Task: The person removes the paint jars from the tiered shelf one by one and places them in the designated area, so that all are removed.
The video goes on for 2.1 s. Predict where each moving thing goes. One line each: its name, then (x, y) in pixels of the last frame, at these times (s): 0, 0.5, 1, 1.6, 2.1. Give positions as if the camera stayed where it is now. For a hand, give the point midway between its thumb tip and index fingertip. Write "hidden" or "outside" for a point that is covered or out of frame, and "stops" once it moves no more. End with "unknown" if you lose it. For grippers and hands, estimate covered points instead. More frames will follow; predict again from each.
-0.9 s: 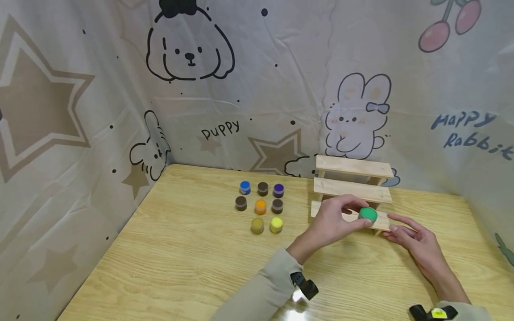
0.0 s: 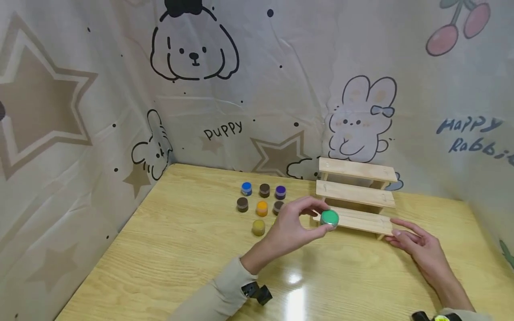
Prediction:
green-lidded paint jar: (329, 219) (288, 216) (256, 216) (240, 220) (237, 222)
left hand: (328, 217) (289, 214) (257, 214) (242, 217) (238, 218)

